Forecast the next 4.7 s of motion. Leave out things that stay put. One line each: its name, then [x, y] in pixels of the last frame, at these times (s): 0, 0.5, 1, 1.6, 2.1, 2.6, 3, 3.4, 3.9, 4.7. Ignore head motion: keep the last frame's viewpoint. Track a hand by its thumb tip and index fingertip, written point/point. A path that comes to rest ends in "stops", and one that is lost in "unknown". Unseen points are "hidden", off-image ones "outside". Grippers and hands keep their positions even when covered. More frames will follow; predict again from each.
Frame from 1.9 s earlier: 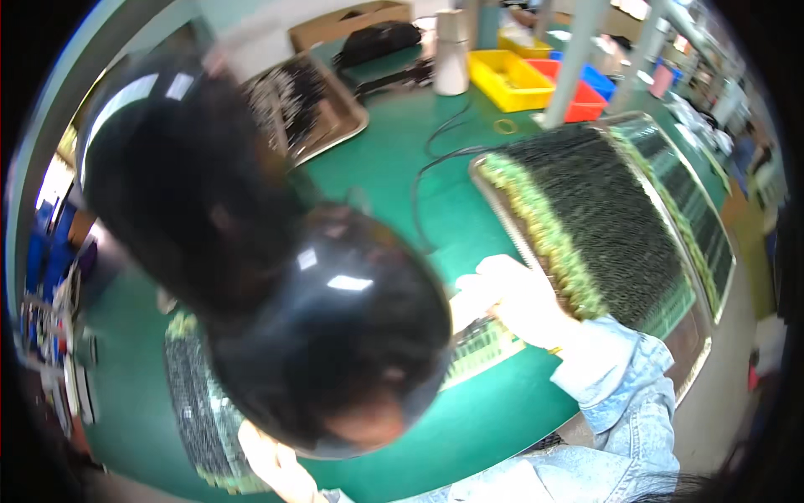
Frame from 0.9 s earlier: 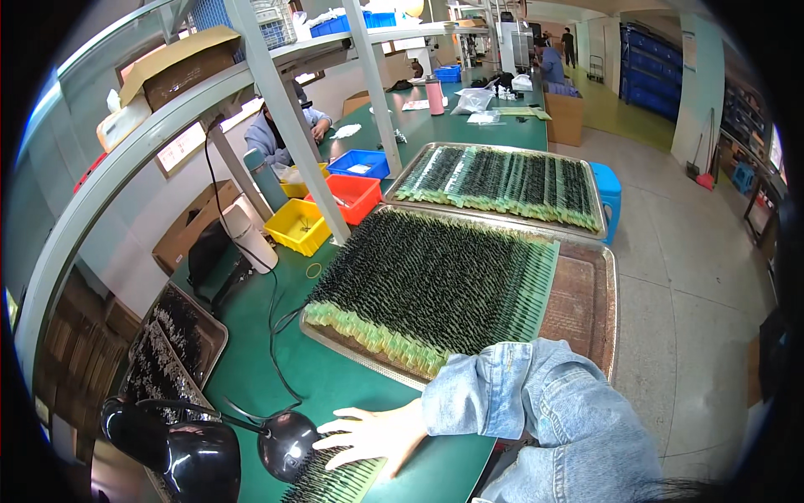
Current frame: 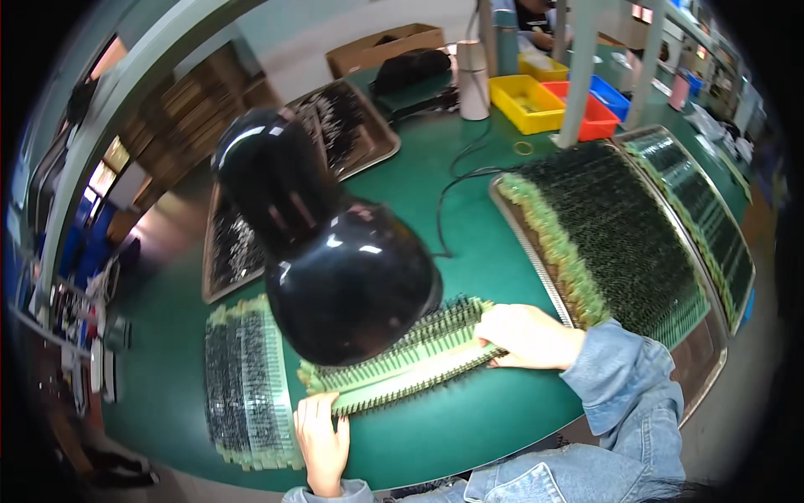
green strip of black wired components: [412, 375] [410, 366] [400, 393] [303, 393] [274, 402] [283, 402] [291, 402] [297, 402] [365, 396] [392, 386]
left hand: [344, 418]/[335, 398] [338, 407]/[324, 390] [328, 429]/[325, 424] [274, 406]/[276, 401] [264, 422]/[259, 407] [265, 427]/[270, 412] [262, 425]/[262, 414] [277, 416]/[273, 410] [313, 416]/[303, 416] [325, 418]/[311, 405]
right hand: [494, 359]/[490, 339] [503, 344]/[490, 318] [499, 348]/[500, 334] [490, 305]/[481, 309] [494, 316]/[476, 321] [493, 332]/[474, 324] [493, 328]/[474, 320] [504, 293]/[485, 294] [508, 289]/[500, 276] [508, 289]/[500, 271]

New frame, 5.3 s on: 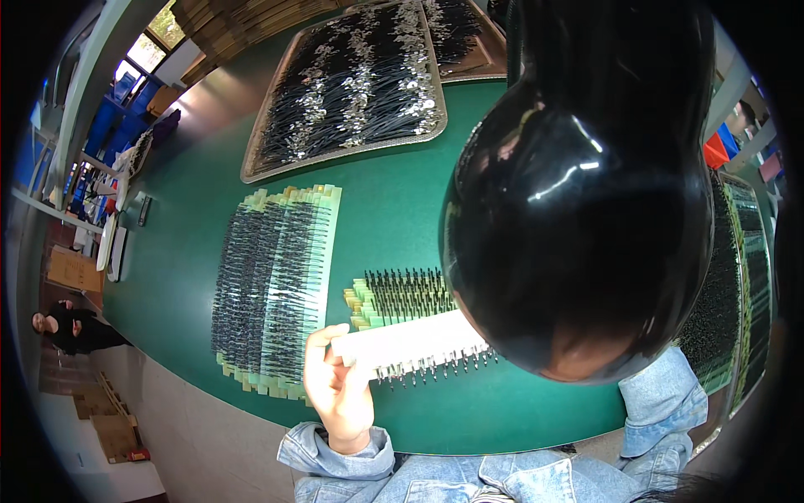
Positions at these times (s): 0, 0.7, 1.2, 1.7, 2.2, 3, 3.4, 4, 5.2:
green strip of black wired components: [459, 340] [366, 343] [505, 322] [610, 294] [545, 317] [405, 349] [434, 347] [469, 340] [313, 274]
left hand: [366, 362]/[340, 325] [333, 338]/[317, 309] [350, 342]/[322, 310] [297, 354]/[316, 318] [355, 358]/[323, 331] [355, 357]/[347, 357] [369, 365]/[359, 364] [381, 372]/[373, 365] [313, 343]/[294, 345]
right hand: [627, 267]/[622, 235] [606, 294]/[607, 270] [610, 284]/[595, 256] [626, 277]/[601, 281] [626, 291]/[616, 315] [633, 272]/[627, 289] [622, 266]/[616, 283] [630, 266]/[615, 248] [568, 337]/[568, 302]

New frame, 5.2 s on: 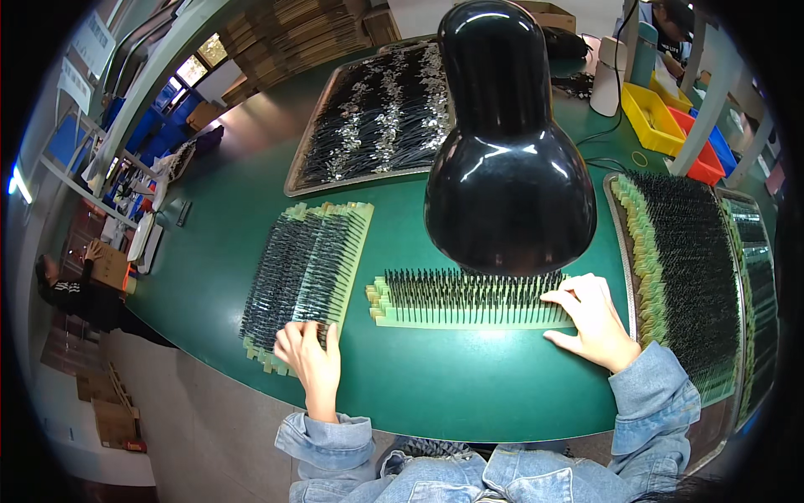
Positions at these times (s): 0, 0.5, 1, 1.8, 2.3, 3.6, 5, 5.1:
green strip of black wired components: [475, 309] [478, 306] [476, 329] [478, 311] [569, 327] [366, 308] [451, 326] [456, 324]
left hand: [335, 330]/[318, 329] [397, 328]/[388, 299] [392, 342]/[387, 329] [330, 311]/[334, 307] [315, 318]/[316, 308] [324, 312]/[325, 309] [389, 326]/[387, 319] [391, 327]/[386, 309]
right hand: [556, 333]/[554, 299] [563, 325]/[562, 291] [565, 325]/[572, 306] [585, 287]/[573, 288] [578, 315]/[566, 289] [586, 291]/[575, 277] [617, 254]/[609, 250] [620, 256]/[608, 247]

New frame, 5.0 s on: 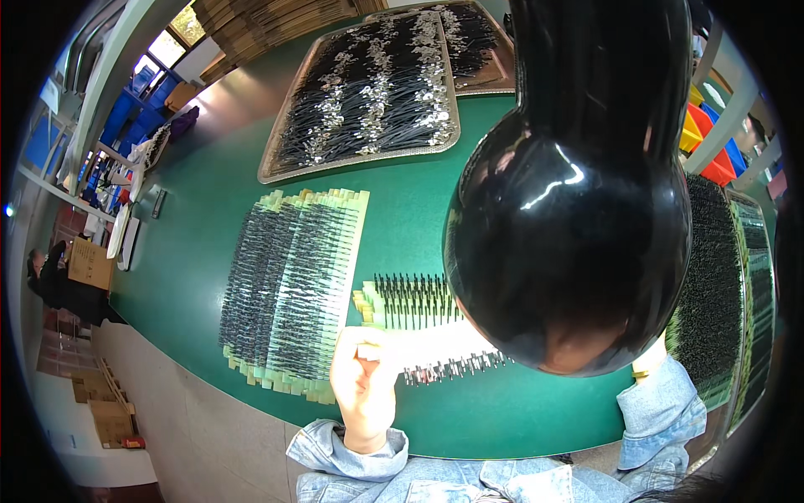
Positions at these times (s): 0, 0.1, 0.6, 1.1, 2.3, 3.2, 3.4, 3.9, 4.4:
green strip of black wired components: [462, 346] [467, 341] [460, 337] [389, 343] [602, 317] [462, 344] [416, 369] [501, 369] [460, 349]
left hand: [390, 353]/[386, 344] [392, 352]/[385, 331] [393, 345]/[372, 305] [353, 340]/[335, 304] [330, 344]/[333, 321] [387, 357]/[383, 338] [387, 369]/[380, 349] [394, 392]/[392, 381] [376, 406]/[381, 409]
right hand: [644, 262]/[636, 257] [645, 263]/[634, 252] [664, 265]/[653, 252] [643, 279]/[633, 261] [652, 300]/[638, 312] [648, 273]/[639, 285] [636, 283]/[626, 295] [622, 303]/[609, 304] [624, 307]/[620, 288]

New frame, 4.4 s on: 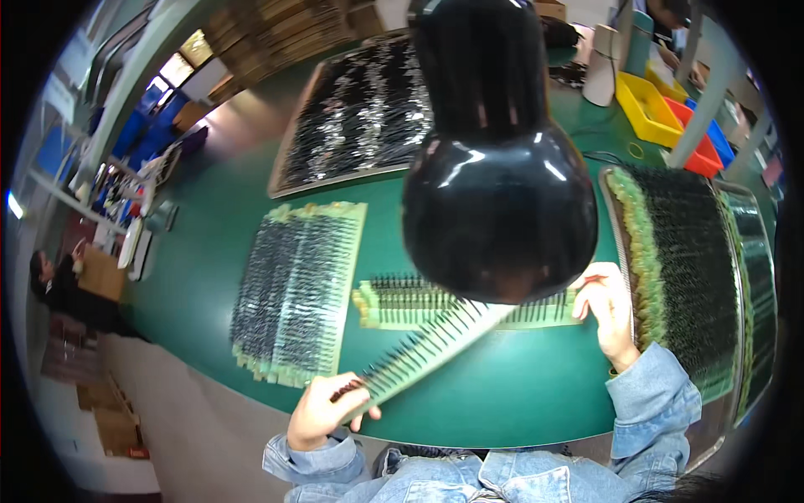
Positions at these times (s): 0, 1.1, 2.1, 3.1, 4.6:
green strip of black wired components: [440, 342] [293, 281] [300, 280] stops
green strip of black wired components: [459, 312] [459, 312] [467, 314] [455, 310] [353, 324]
left hand: [365, 395]/[370, 399] [292, 332]/[281, 331] [385, 339]/[377, 315] [314, 315]/[320, 313] [309, 331]/[304, 317]
right hand: [589, 292]/[584, 275] [569, 301]/[567, 295] [555, 327]/[557, 295] [576, 287]/[561, 287] [577, 288]/[563, 281]

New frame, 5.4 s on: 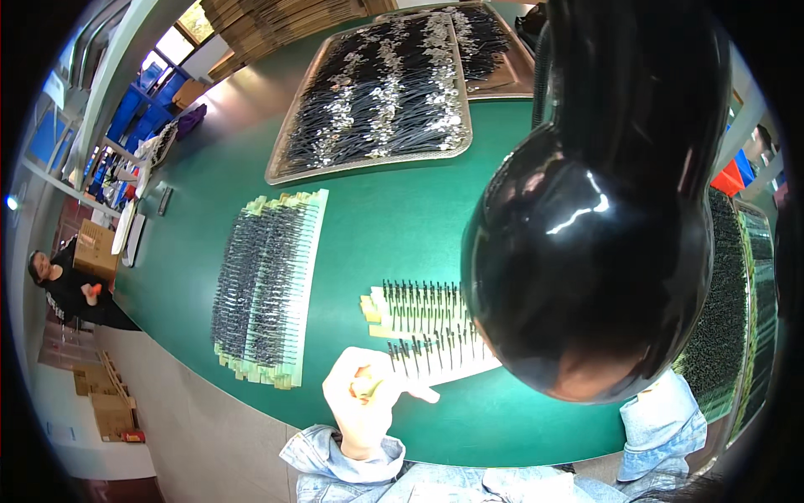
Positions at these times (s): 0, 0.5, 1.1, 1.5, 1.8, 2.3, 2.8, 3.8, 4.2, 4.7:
green strip of black wired components: [471, 353] [479, 353] [461, 351] [408, 349] [378, 350] [379, 366] [606, 313] [417, 361] [471, 357] [502, 361]
left hand: [387, 368]/[385, 372] [392, 363]/[384, 345] [375, 358]/[345, 314] [375, 350]/[343, 307] [351, 352]/[330, 314] [324, 359]/[352, 335] [322, 356]/[313, 339] [346, 367]/[350, 352] [382, 383]/[389, 381] [418, 399]/[418, 378]
right hand: [619, 305]/[620, 276] [621, 306]/[621, 278] [630, 290]/[626, 260] [654, 285]/[637, 277] [632, 290]/[619, 281] [639, 293]/[623, 289] [643, 302]/[614, 314] [637, 296]/[629, 304] [630, 288]/[622, 272] [642, 287]/[633, 271]

